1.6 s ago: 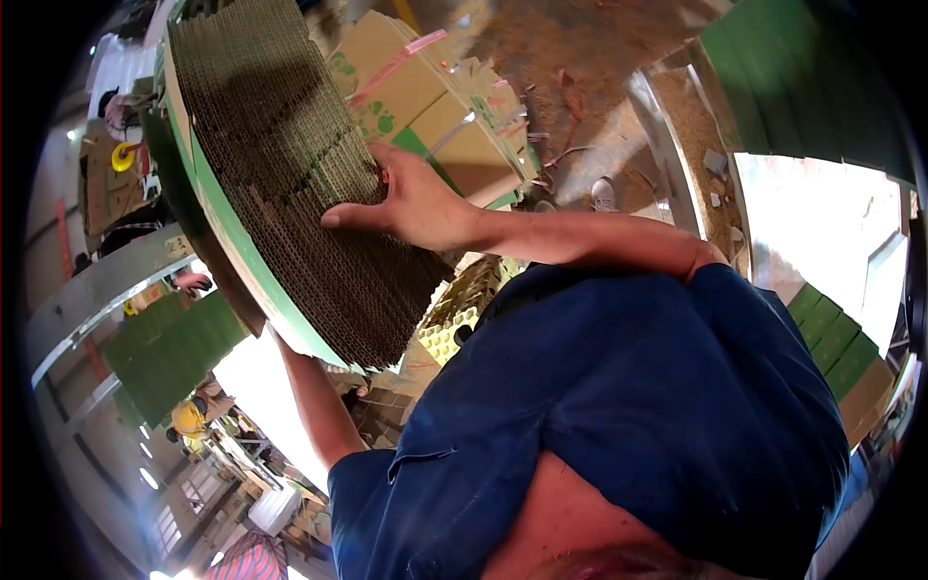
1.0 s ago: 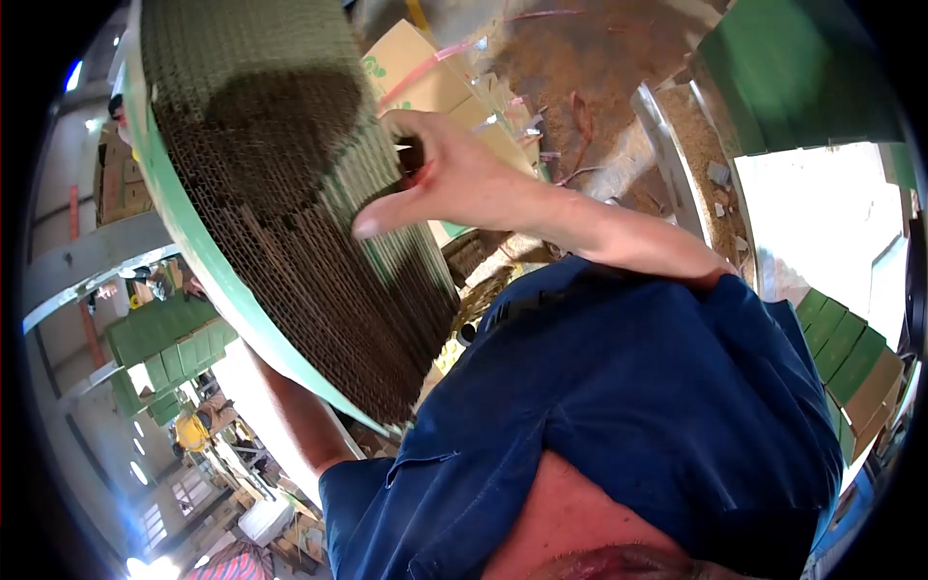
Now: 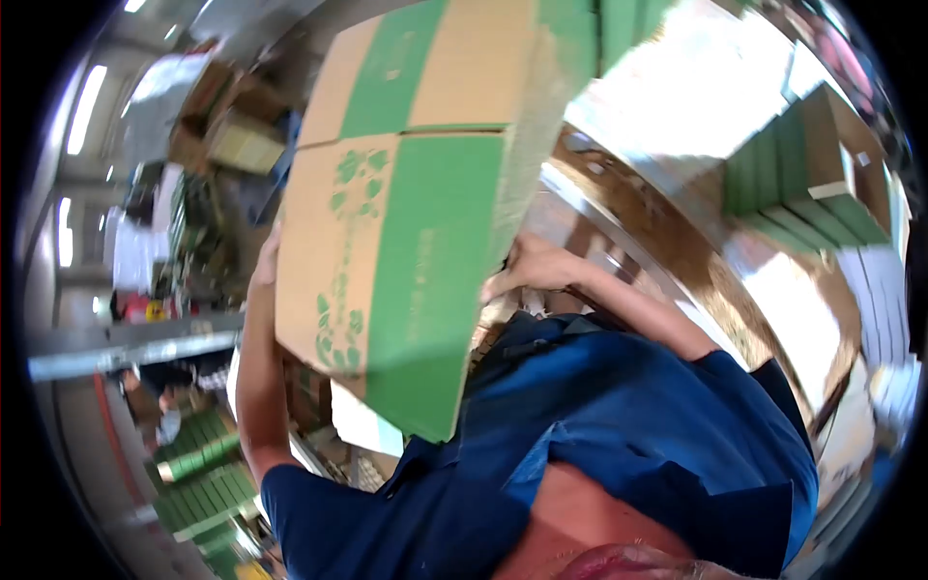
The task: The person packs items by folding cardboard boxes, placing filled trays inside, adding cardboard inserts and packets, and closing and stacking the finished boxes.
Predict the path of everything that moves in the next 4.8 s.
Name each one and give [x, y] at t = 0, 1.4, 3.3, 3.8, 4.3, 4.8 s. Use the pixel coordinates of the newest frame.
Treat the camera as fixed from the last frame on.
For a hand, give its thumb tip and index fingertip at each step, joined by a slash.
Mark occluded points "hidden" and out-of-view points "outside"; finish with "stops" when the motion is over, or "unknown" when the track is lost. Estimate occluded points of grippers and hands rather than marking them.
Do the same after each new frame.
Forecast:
stack of flattened green and brown boxes: [413, 203] [750, 391] [803, 352] [803, 352] [810, 355] [814, 357]
left hand: [278, 217]/[311, 206] [797, 333]/[781, 333] [489, 462]/[486, 460] [753, 360]/[741, 325] [798, 331]/[788, 306] [795, 319]/[785, 292]
right hand: [481, 298]/[468, 227] [713, 443]/[724, 427] [757, 407]/[747, 405] [811, 428]/[810, 416] [828, 399]/[829, 393] [822, 408]/[820, 403]

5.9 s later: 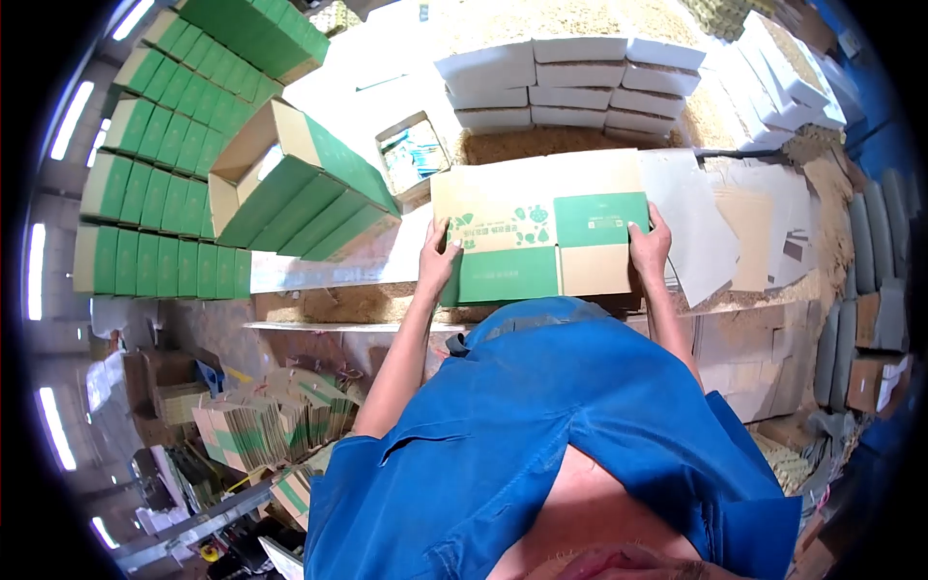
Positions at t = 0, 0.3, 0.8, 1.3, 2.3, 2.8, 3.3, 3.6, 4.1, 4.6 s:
green and brown cardboard box: [539, 225] [533, 190] [544, 211] [561, 226] [519, 210] [513, 202] [516, 214] [522, 212] [510, 227] [521, 227]
left hand: [457, 242]/[444, 217] [401, 212]/[396, 194] [411, 228]/[426, 225] [431, 246]/[443, 235] [451, 297]/[476, 234] [461, 231]/[435, 175] [452, 223]/[449, 188] [450, 220]/[450, 188] [415, 186]/[434, 197] [452, 201]/[463, 210]
right hand: [633, 219]/[642, 201] [668, 176]/[676, 158] [665, 157]/[697, 142] [681, 197]/[705, 163] [556, 179]/[586, 141] [567, 128]/[573, 104] [620, 209]/[611, 195] [573, 281]/[592, 229] [570, 272]/[584, 212] [579, 159]/[590, 156]

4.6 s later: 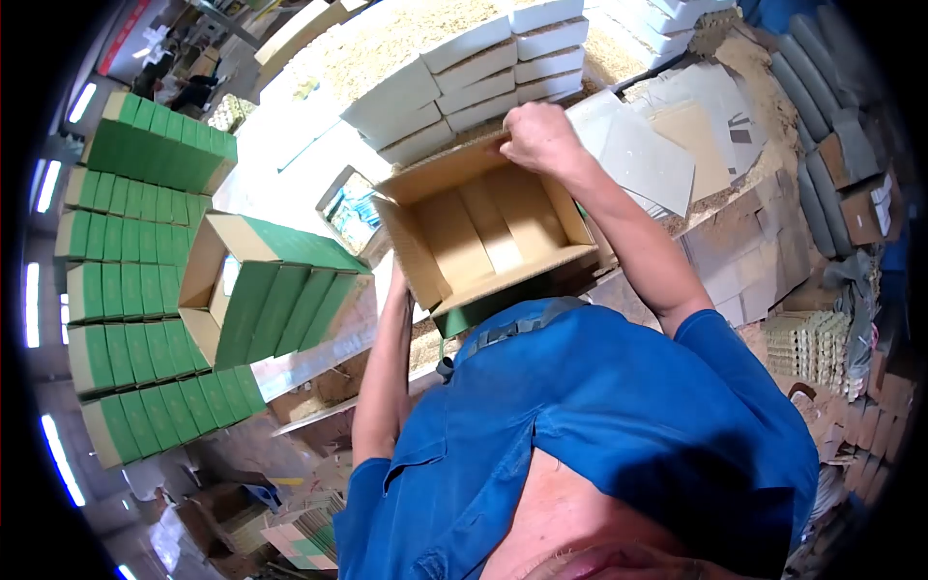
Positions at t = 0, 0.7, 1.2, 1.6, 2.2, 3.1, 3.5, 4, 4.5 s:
green and brown cardboard box: [486, 232] [478, 225] [478, 229] [480, 227] [421, 252] [476, 225] [491, 216] [485, 216] [481, 222]
white foam tray filled with husks: [545, 9] outside [565, 12] [615, 61] [503, 190] [488, 221] stops
cardboard insert sheet: hidden [630, 157] [630, 157] [630, 157] [630, 157] [630, 157] [630, 157] [652, 161] [642, 83]
left hand: [412, 237]/[425, 240] [424, 252]/[418, 238] [420, 252]/[413, 237] [421, 252]/[410, 229] [395, 243]/[406, 231] [410, 242]/[398, 225] [450, 253]/[444, 212] [483, 273]/[494, 221] [478, 257]/[478, 221]
right hand: [511, 147]/[520, 139] outside/[577, 1] [614, 18]/[610, 35] [691, 78]/[672, 75] [536, 107]/[523, 109] [479, 159]/[456, 157] [641, 215]/[647, 169] [639, 201]/[641, 181] [689, 57]/[685, 47]

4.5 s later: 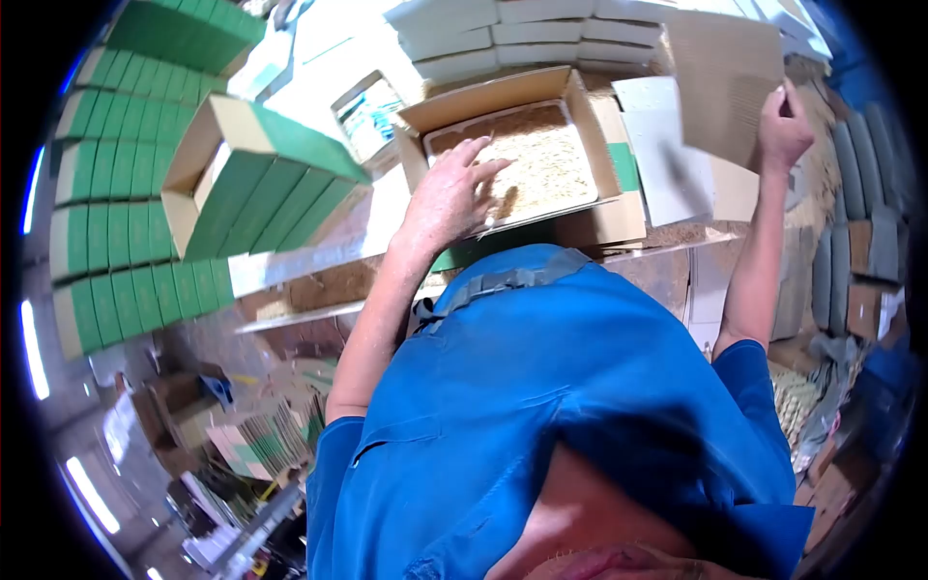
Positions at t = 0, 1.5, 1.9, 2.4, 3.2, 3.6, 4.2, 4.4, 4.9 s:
green and brown cardboard box: [508, 159] [508, 159] [508, 159] [508, 159] [508, 159] [514, 163] [493, 157] [485, 162] [272, 40]
cardboard insert sheet: [728, 87] [481, 166] [485, 169] [493, 171] stops
small blue and white packet: hidden hidden [369, 126] [358, 108] [502, 196] stops
left hand: [493, 199]/[504, 161] [371, 137]/[368, 129] [364, 127]/[365, 126] [326, 114]/[321, 119] [419, 160]/[412, 136] [435, 182]/[426, 161] [451, 200]/[431, 160] [424, 199]/[410, 165] [160, 259]/[172, 230]
right hand: [781, 86]/[780, 75] [514, 181]/[490, 153] [515, 182]/[491, 153] [491, 163]/[478, 130] [520, 143]/[534, 122] [603, 132]/[596, 125] [572, 147]/[579, 136] [586, 154]/[578, 150] outside

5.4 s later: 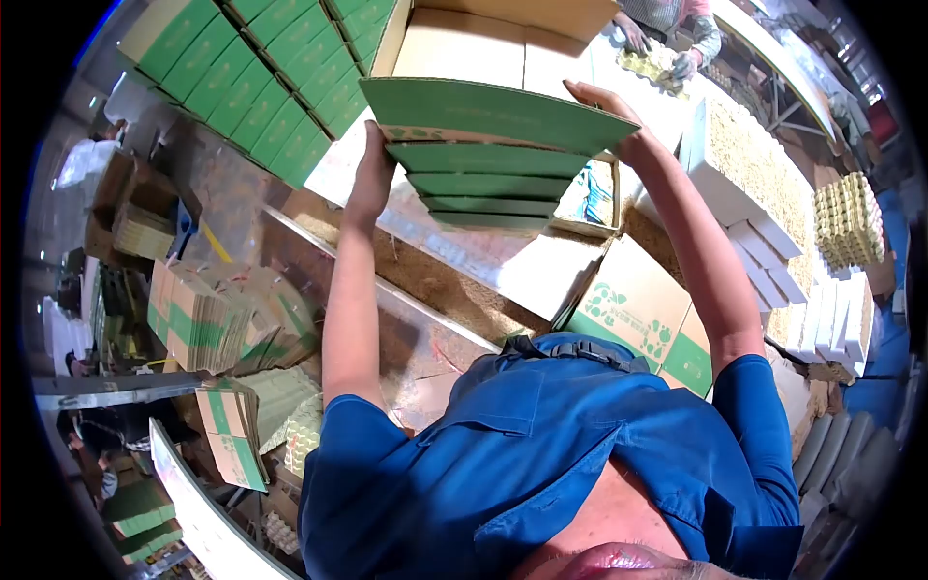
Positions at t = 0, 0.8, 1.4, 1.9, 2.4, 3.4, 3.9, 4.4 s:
green and brown cardboard box: [648, 313] [648, 313] [648, 313] [652, 330] [705, 323] [711, 341] [703, 334] [695, 325]
left hand: [364, 121]/[400, 106] [420, 77]/[419, 82] [366, 105]/[378, 106] [595, 301]/[593, 280] [653, 291]/[647, 278] [675, 338]/[688, 318] [709, 327]/[703, 287] [684, 344]/[686, 300]
right hand: [577, 101]/[565, 84] [550, 87]/[578, 129] [722, 319]/[730, 317] [701, 349]/[719, 342] [784, 349]/[786, 342] [777, 362]/[785, 338] [752, 329]/[766, 320] [728, 322]/[731, 310]

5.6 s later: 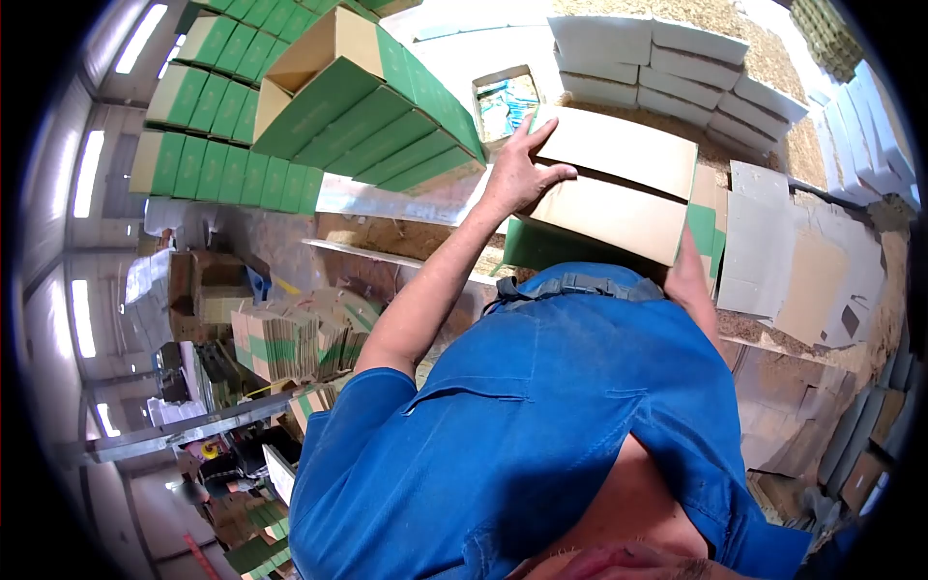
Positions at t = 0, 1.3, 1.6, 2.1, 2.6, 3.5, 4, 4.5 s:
green and brown cardboard box: [609, 186] [628, 205] [622, 195] [622, 190] [623, 190] [622, 186] [624, 182] [628, 180]
white foam tray filled with husks: [773, 87] [773, 87] [773, 87] [773, 87] [773, 87] [771, 80] [784, 105] [792, 169]
left hand: [575, 179]/[554, 121] [545, 150]/[561, 170] [543, 159]/[554, 171] [561, 189]/[559, 158] [560, 191]/[558, 163] [555, 188]/[557, 167] [557, 182]/[559, 163] [562, 176]/[563, 157]
right hand: [642, 265]/[680, 207] [664, 107]/[707, 144] [643, 96]/[681, 125] [642, 108]/[680, 137] [736, 78]/[743, 86] [791, 90]/[792, 98] [817, 138]/[810, 140] [848, 229]/[835, 213]

